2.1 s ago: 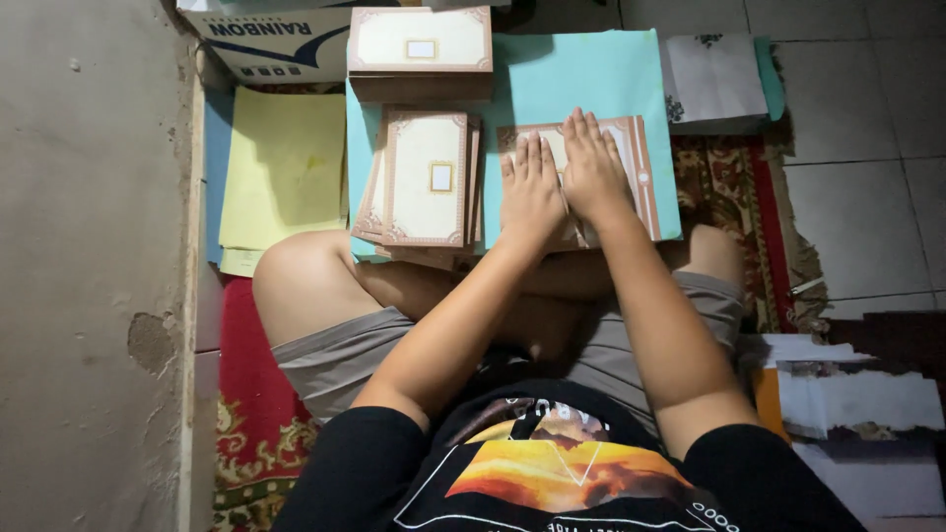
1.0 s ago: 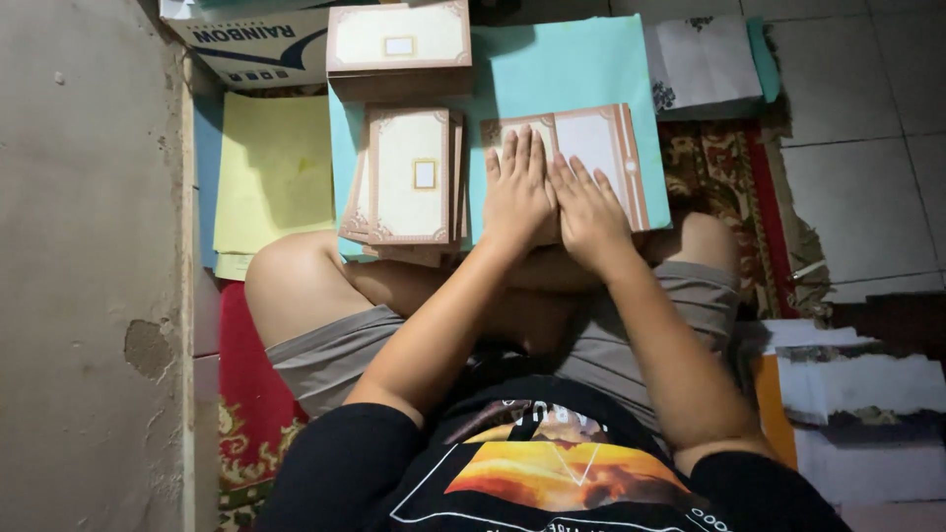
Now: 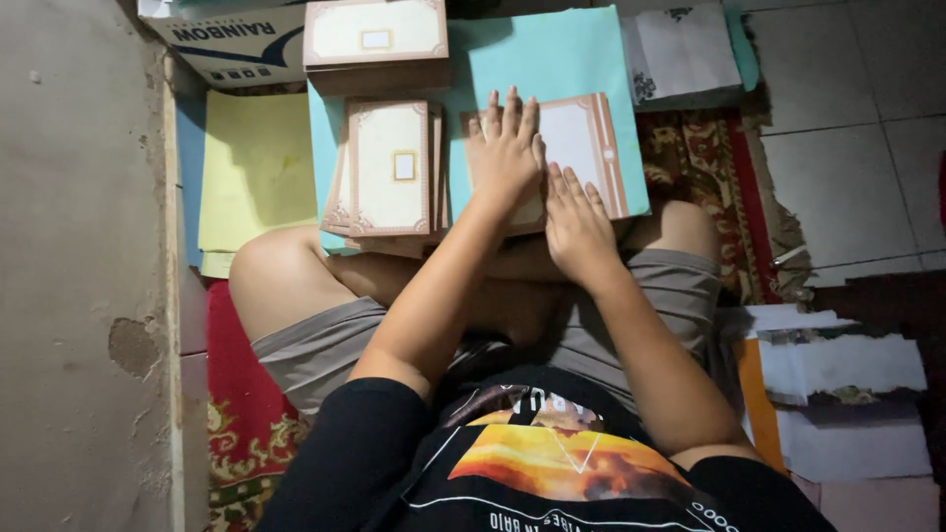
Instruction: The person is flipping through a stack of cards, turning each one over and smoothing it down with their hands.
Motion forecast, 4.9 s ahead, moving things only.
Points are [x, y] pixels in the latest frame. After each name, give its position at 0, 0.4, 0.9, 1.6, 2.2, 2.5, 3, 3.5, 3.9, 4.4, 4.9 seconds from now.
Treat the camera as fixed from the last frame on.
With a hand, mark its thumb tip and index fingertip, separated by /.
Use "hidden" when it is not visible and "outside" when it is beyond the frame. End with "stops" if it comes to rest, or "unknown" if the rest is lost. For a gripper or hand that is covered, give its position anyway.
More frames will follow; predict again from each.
cream card with brown ornate border: [504, 170] [500, 179] [503, 172] [504, 176] [493, 223] [384, 164] stops
cream card with brown ornate border: hidden hidden hidden hidden [554, 167] [554, 167] [554, 167] [555, 168] [558, 159] [532, 169] [541, 168]
left hand: [537, 138]/[529, 98] [529, 195]/[515, 152] [529, 190]/[517, 146] [528, 197]/[521, 148] [528, 264]/[550, 227] [426, 219]/[433, 181] [533, 213]/[539, 176] [570, 257]/[556, 163] [583, 239]/[553, 162] [550, 174]/[564, 169] [547, 176]/[555, 173]
right hand: [551, 216]/[551, 179] [533, 140]/[531, 104] [551, 213]/[540, 170] [566, 155]/[562, 123] [578, 160]/[573, 135] [582, 161]/[578, 135] [582, 167]/[581, 136] [602, 194]/[636, 155] [631, 188]/[632, 147] [541, 224]/[549, 177] [588, 203]/[569, 171]

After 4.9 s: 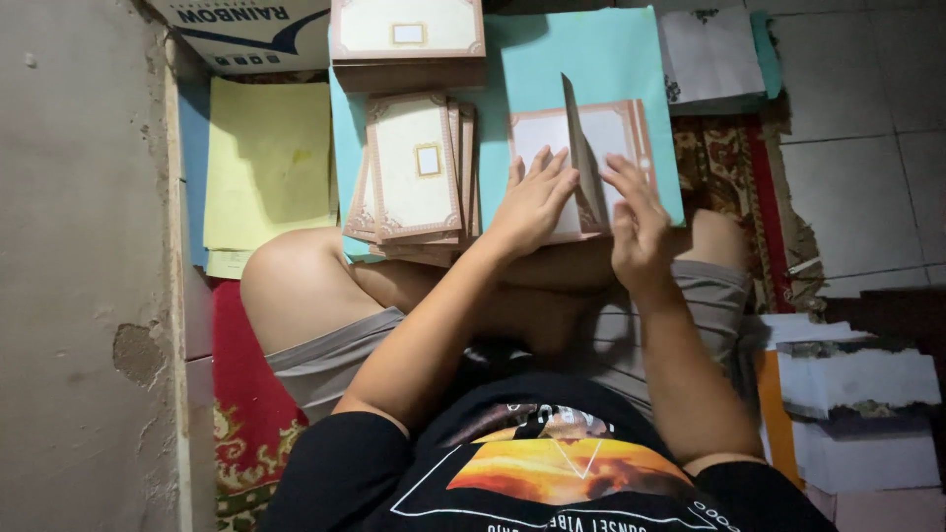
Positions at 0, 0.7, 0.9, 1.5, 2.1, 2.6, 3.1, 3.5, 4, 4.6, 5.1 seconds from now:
cream card with brown ornate border: [566, 166] [524, 169] [521, 174] [521, 172] [521, 174] [520, 171] [520, 172] [518, 173] [520, 178] [517, 171] [524, 168]
left hand: [574, 173]/[578, 171] [554, 167]/[543, 122] [552, 172]/[540, 127] [548, 170]/[538, 124] [558, 155]/[554, 105] [547, 168]/[540, 120] [542, 169]/[534, 120] [540, 170]/[532, 121] [555, 143]/[551, 103] [541, 172]/[536, 126] [549, 188]/[566, 156]
right hand: [618, 202]/[598, 170] [577, 214]/[561, 169] [573, 176]/[548, 132] [575, 224]/[554, 175] [574, 212]/[571, 167] [555, 158]/[557, 111] [572, 207]/[563, 160] [558, 170]/[543, 122] [577, 237]/[566, 192] [560, 136]/[550, 96] [586, 211]/[582, 175]

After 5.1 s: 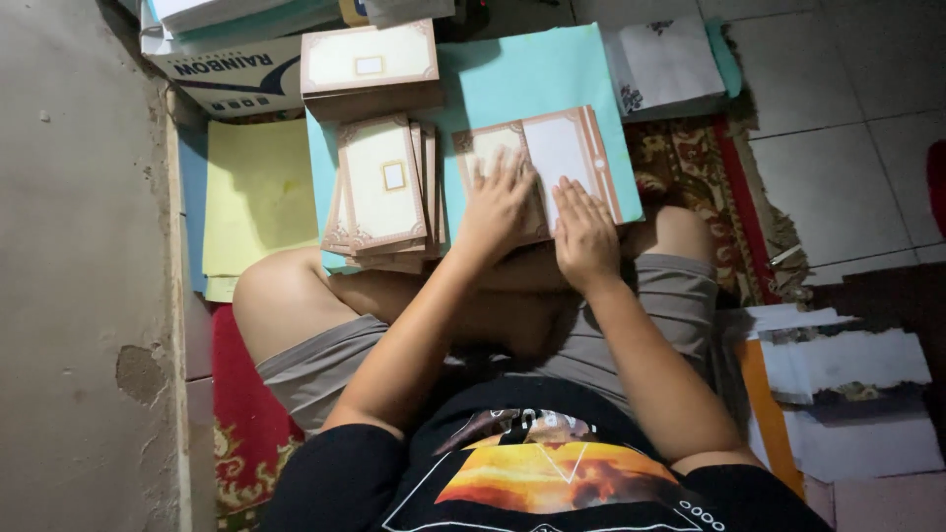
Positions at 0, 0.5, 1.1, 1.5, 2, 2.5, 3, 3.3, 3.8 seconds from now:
cream card with brown ornate border: [498, 183] [497, 207] [392, 186] stops
cream card with brown ornate border: [562, 166] [562, 166] [562, 166] [529, 172] [521, 160] [506, 163] [522, 152] [510, 158] [493, 168]
left hand: [524, 200]/[536, 169] [526, 270]/[545, 220] [470, 250]/[467, 208] [544, 249]/[552, 198] [549, 204]/[548, 192] [534, 180]/[546, 191] [532, 179]/[546, 194] [496, 189]/[482, 144] [522, 190]/[511, 152]
right hand: [559, 219]/[552, 185] [566, 211]/[562, 183] [572, 209]/[565, 186] [588, 208]/[586, 179] [585, 202]/[582, 171] [543, 215]/[537, 181] [558, 239]/[576, 174] [533, 229]/[528, 189] [548, 225]/[526, 188]

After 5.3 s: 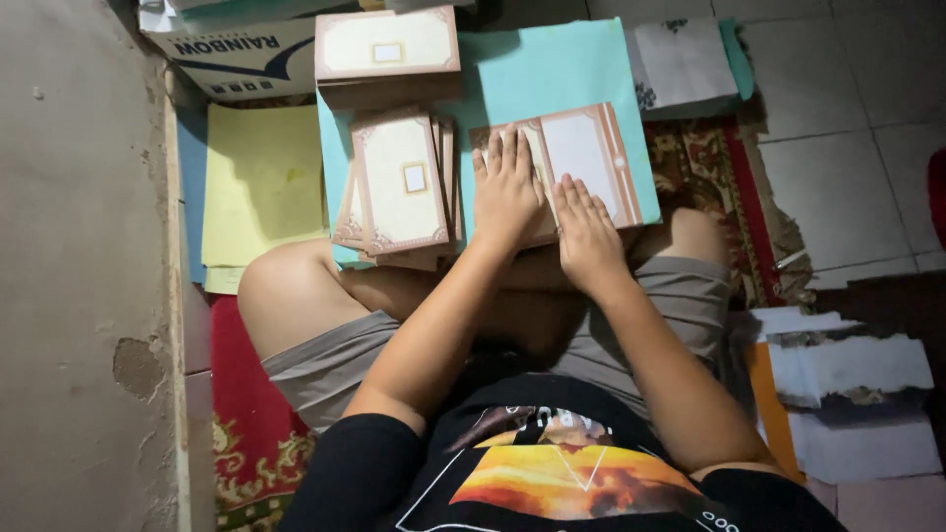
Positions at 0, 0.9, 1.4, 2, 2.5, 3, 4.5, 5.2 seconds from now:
left hand: [534, 178]/[521, 134] [547, 153]/[542, 113] [536, 187]/[524, 138] [533, 181]/[520, 135] [533, 183]/[519, 134] [534, 176]/[524, 125] [553, 208]/[540, 165] [574, 264]/[569, 199]
right hand: [564, 228]/[556, 184] [569, 222]/[560, 176] [550, 161]/[536, 118] [553, 168]/[531, 129] [570, 232]/[546, 189] [541, 138]/[525, 98] [559, 171]/[546, 133] [591, 152]/[577, 139]

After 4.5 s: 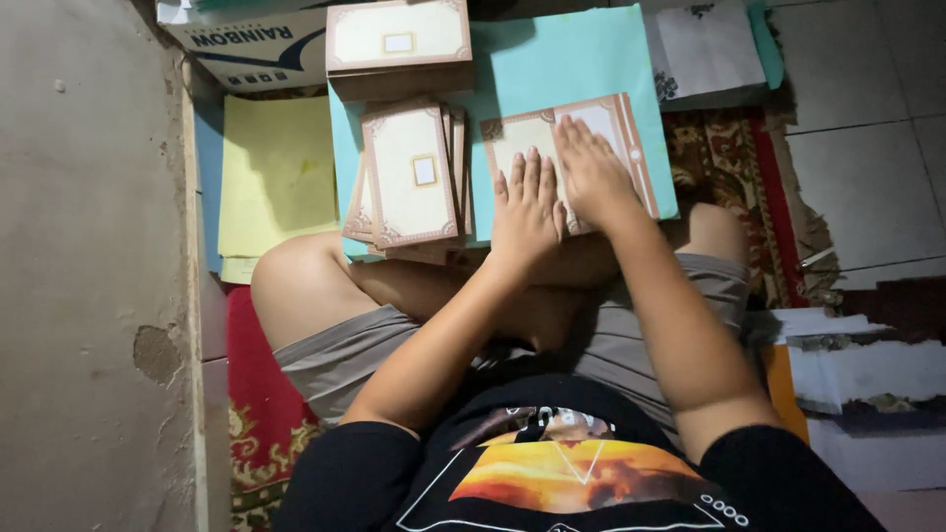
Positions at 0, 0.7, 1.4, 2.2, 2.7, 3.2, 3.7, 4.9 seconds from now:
cream card with brown ornate border: [525, 174] [532, 184] [418, 171] [393, 180] stops
cream card with brown ornate border: hidden [578, 169] [578, 169] [572, 165] [556, 172] [550, 170] [555, 169] [524, 172]
left hand: [562, 203]/[549, 159] [584, 261]/[579, 195] [515, 235]/[489, 185] [569, 228]/[591, 192] [564, 195]/[573, 173] [559, 179]/[568, 176] [560, 178]/[569, 193] [551, 172]/[551, 128]
right hand: [569, 165]/[556, 126] [602, 145]/[587, 131] [603, 150]/[588, 136] [645, 184]/[654, 172] [587, 213]/[586, 185] [570, 225]/[571, 196] [578, 236]/[618, 184] [578, 216]/[558, 181]

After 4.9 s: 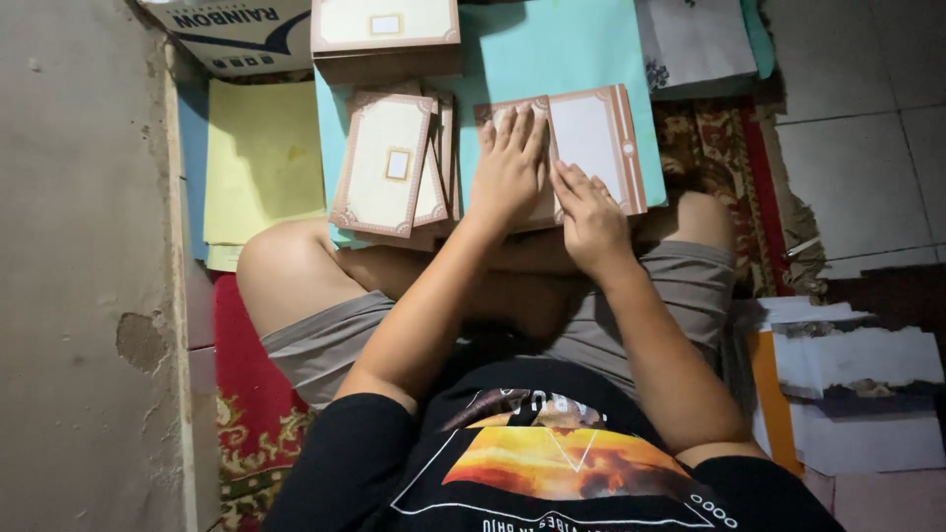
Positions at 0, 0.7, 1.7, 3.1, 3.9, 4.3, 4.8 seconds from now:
cream card with brown ornate border: [514, 163] [512, 167] [509, 171] [512, 182] stops
left hand: [542, 162]/[542, 118] [538, 157]/[532, 113] [537, 158]/[535, 107] [534, 155]/[524, 111] stops
right hand: [569, 208]/[550, 171] [568, 216]/[549, 168] [563, 213]/[551, 165] [554, 174]/[542, 132] [554, 170]/[535, 125] [561, 191]/[538, 144] [568, 210]/[544, 163]

